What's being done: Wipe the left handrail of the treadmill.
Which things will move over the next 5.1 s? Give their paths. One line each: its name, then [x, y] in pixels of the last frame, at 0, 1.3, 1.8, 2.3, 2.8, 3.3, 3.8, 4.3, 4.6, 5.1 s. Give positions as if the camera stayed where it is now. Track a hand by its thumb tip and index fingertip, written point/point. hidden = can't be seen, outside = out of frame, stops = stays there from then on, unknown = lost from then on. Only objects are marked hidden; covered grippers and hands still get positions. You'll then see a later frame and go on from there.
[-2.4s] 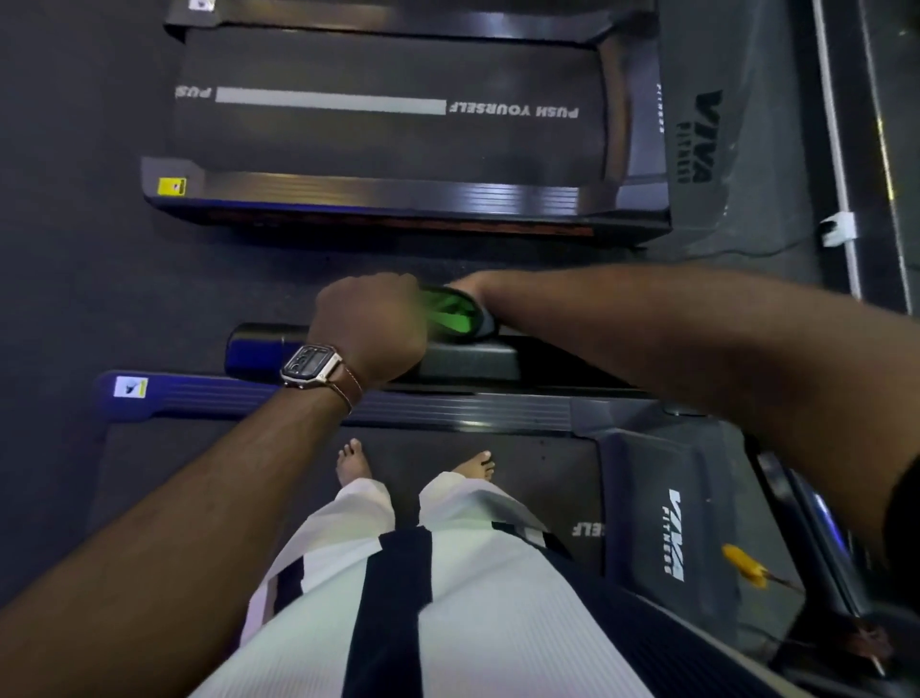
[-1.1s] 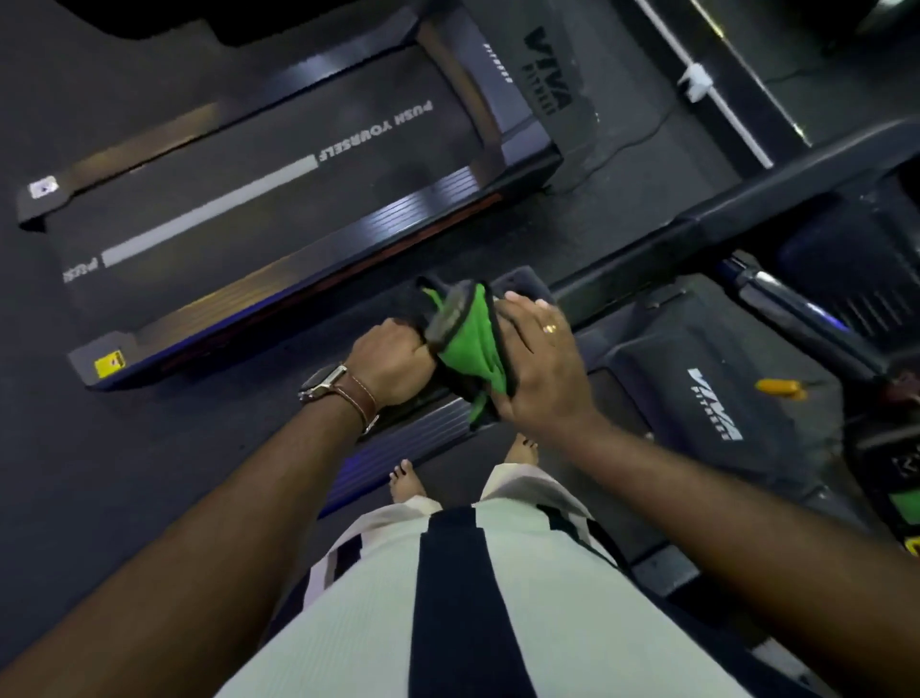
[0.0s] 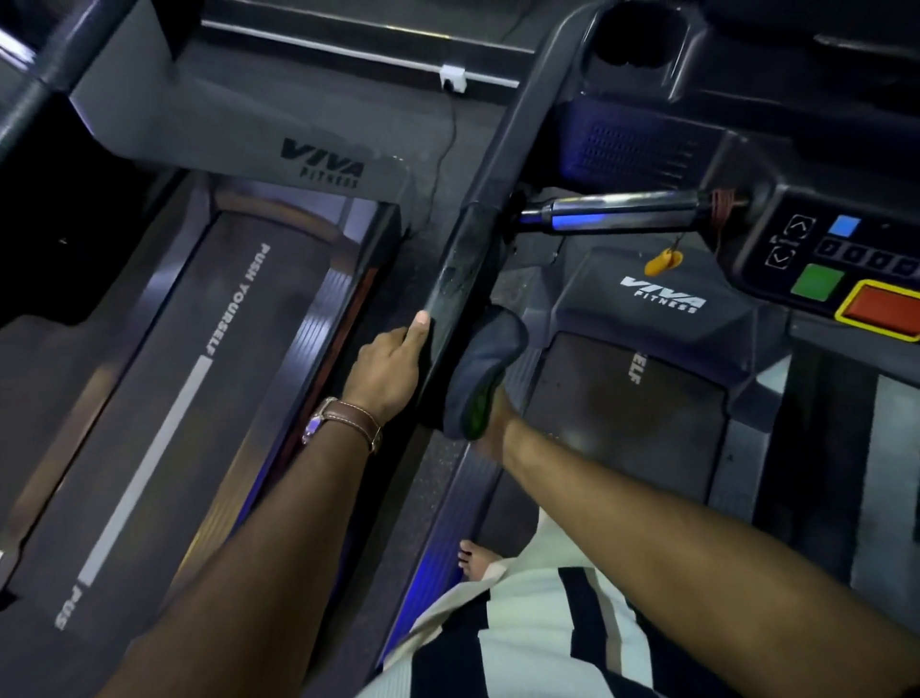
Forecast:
green and grey cleaning cloth: [483, 371] [427, 313] [421, 301] [388, 338] [427, 294] [427, 258] [460, 241] [482, 246] [445, 243] [485, 203]
left hand: [423, 309]/[426, 337] [393, 337]/[393, 365] [385, 332]/[382, 361] [389, 339]/[383, 370] [391, 320]/[404, 350] [397, 337]/[411, 331] [407, 289]/[436, 311] [450, 262]/[472, 292] [442, 272]/[464, 295] [446, 247]/[446, 274]
right hand: [480, 358]/[443, 371] [415, 304]/[434, 257] [410, 303]/[422, 294] [408, 323]/[416, 323] [431, 284]/[439, 258] [449, 286]/[436, 234] [465, 257]/[490, 208] [450, 239]/[478, 257] [464, 279]/[464, 219] [512, 230]/[501, 187]

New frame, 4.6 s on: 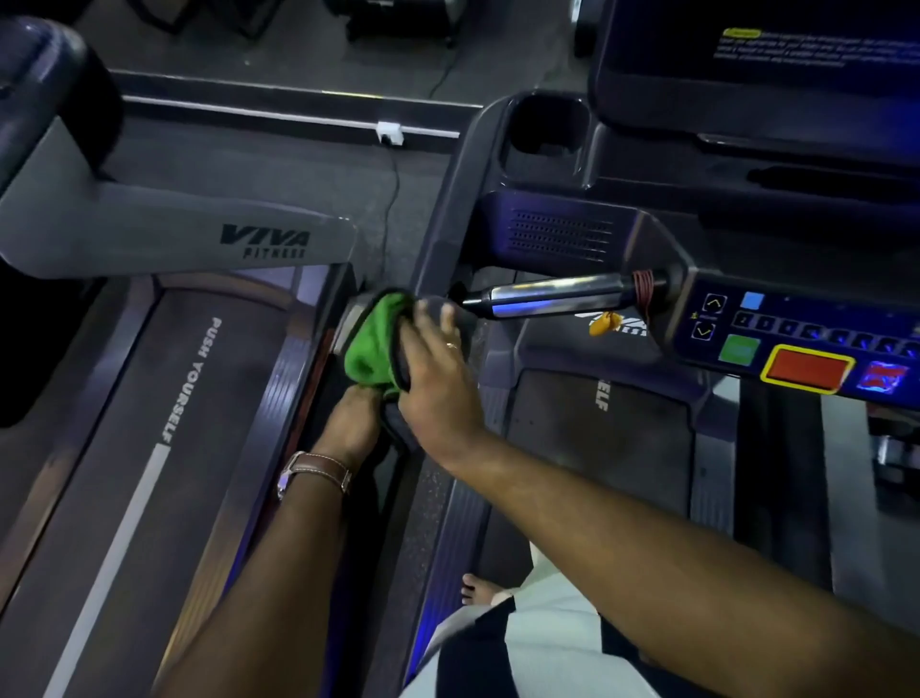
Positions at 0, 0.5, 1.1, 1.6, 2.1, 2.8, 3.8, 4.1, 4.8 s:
green and grey cleaning cloth: [390, 348] [424, 304] [479, 304] [505, 306] [472, 302] [537, 305] [393, 309] [401, 280] [420, 288]
left hand: [390, 378]/[416, 393] [391, 351]/[396, 370] [421, 320]/[407, 347] [443, 304]/[407, 325] [444, 305]/[408, 326] [443, 302]/[404, 324] [398, 319]/[386, 329] [348, 292]/[375, 302] [379, 275]/[390, 295]
right hand: [413, 380]/[406, 322] [454, 328]/[438, 286] [508, 313]/[507, 284] [553, 317]/[543, 283] [508, 305]/[509, 300] [581, 306]/[578, 280] [407, 320]/[389, 260] [391, 291]/[397, 248] [403, 294]/[408, 271]

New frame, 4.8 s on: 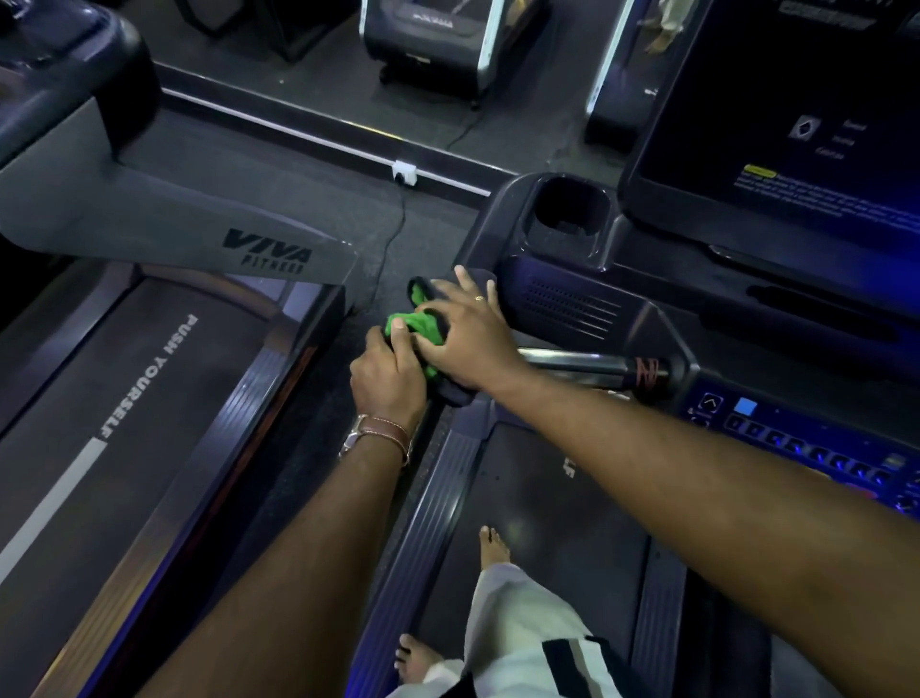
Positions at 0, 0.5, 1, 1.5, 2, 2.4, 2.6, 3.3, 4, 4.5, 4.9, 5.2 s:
green and grey cleaning cloth: [428, 332] [457, 260] [474, 212] [474, 216] [469, 201] [492, 230] [491, 235] [529, 241] [541, 239] [548, 224] [530, 209] [532, 231]
left hand: [396, 316]/[399, 335] [424, 255]/[428, 302] [477, 235]/[452, 275] [470, 234]/[456, 266] [453, 240]/[447, 265] [471, 236]/[459, 250] [486, 236]/[466, 260] [490, 233]/[475, 242] [480, 234]/[463, 259] stops
right hand: [411, 337]/[419, 314] [455, 242]/[465, 230] [476, 191]/[489, 186] [484, 206]/[496, 194] [473, 193]/[489, 198] [507, 239]/[515, 221] [510, 252]/[512, 222] [543, 277]/[565, 271] [565, 217]/[577, 221] [539, 168]/[559, 169] [516, 183]/[525, 186] [522, 146]/[536, 191]

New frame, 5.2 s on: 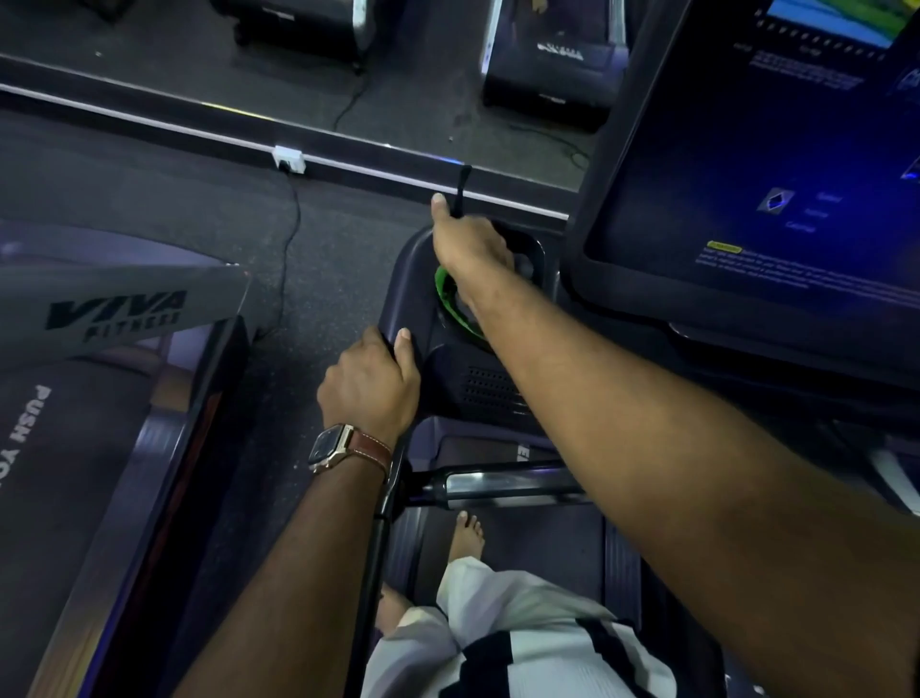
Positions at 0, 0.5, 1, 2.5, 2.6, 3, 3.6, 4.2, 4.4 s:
green and grey cleaning cloth: [459, 299] [494, 332] [444, 308] hidden [458, 261] [459, 268] [476, 258] [453, 285] [460, 289]
right hand: [431, 202]/[455, 244] [409, 284]/[471, 281] [421, 316]/[456, 282] unknown

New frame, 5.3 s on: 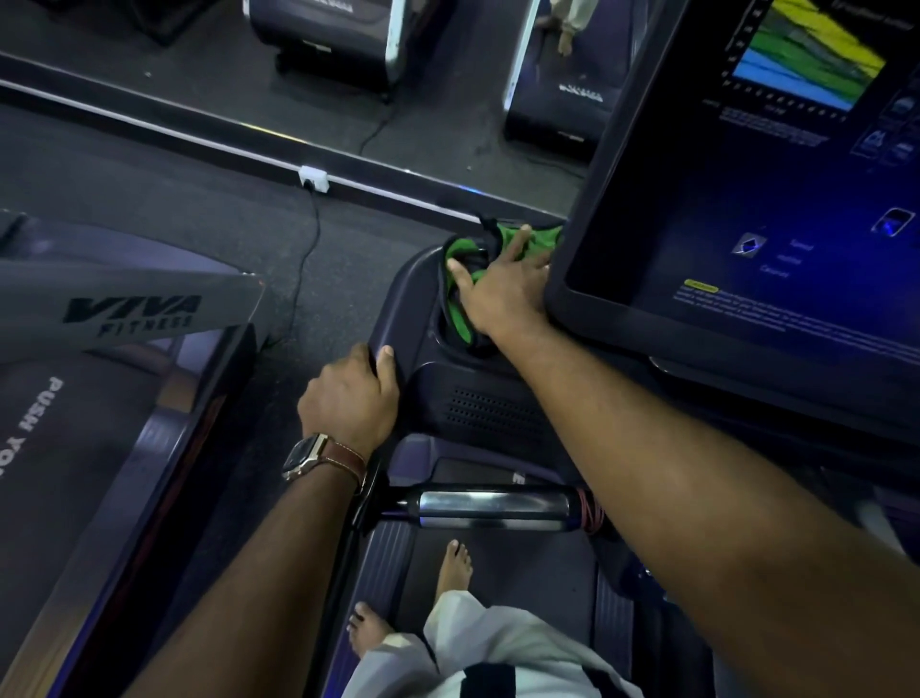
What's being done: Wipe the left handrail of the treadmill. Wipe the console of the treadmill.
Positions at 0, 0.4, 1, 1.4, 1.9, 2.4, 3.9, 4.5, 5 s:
green and grey cleaning cloth: [476, 276] [452, 265] [419, 350] [414, 365] [372, 477] [510, 490] hidden hidden hidden
left hand: [388, 346]/[370, 370] [371, 340]/[367, 362] [276, 340]/[336, 365] [260, 369]/[328, 376] [284, 439]/[331, 432] [527, 515]/[478, 394] unknown
right hand: [454, 262]/[515, 246] [422, 262]/[432, 245] [347, 356]/[366, 345] [340, 407]/[343, 378] [372, 418]/[359, 442] [554, 445]/[494, 418] unknown

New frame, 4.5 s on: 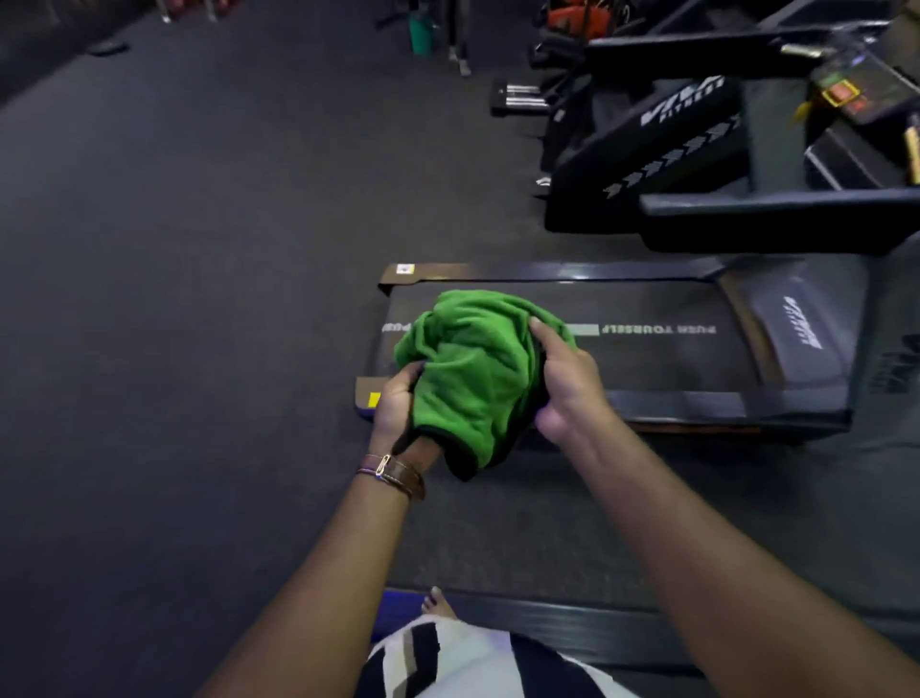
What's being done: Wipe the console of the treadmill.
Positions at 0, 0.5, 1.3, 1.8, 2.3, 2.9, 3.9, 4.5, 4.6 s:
green and grey cleaning cloth: [474, 371] [412, 238] [476, 85] [504, 48] [570, 49] [633, 107] [716, 123] [691, 125] [703, 129]
left hand: [430, 365]/[464, 362] [394, 222]/[417, 219] [435, 103]/[427, 97] [506, 20]/[524, 30] outside/[599, 21] [617, 93]/[624, 88] [688, 121]/[702, 131] [697, 125]/[710, 120] [698, 128]/[706, 127]
right hand: [521, 323]/[516, 331] [441, 215]/[461, 213] [499, 60]/[511, 42] [518, 42]/[520, 29] [602, 94]/[574, 106] [678, 97]/[681, 125] [712, 130]/[720, 131] [678, 131]/[696, 124] [678, 142]/[710, 122]

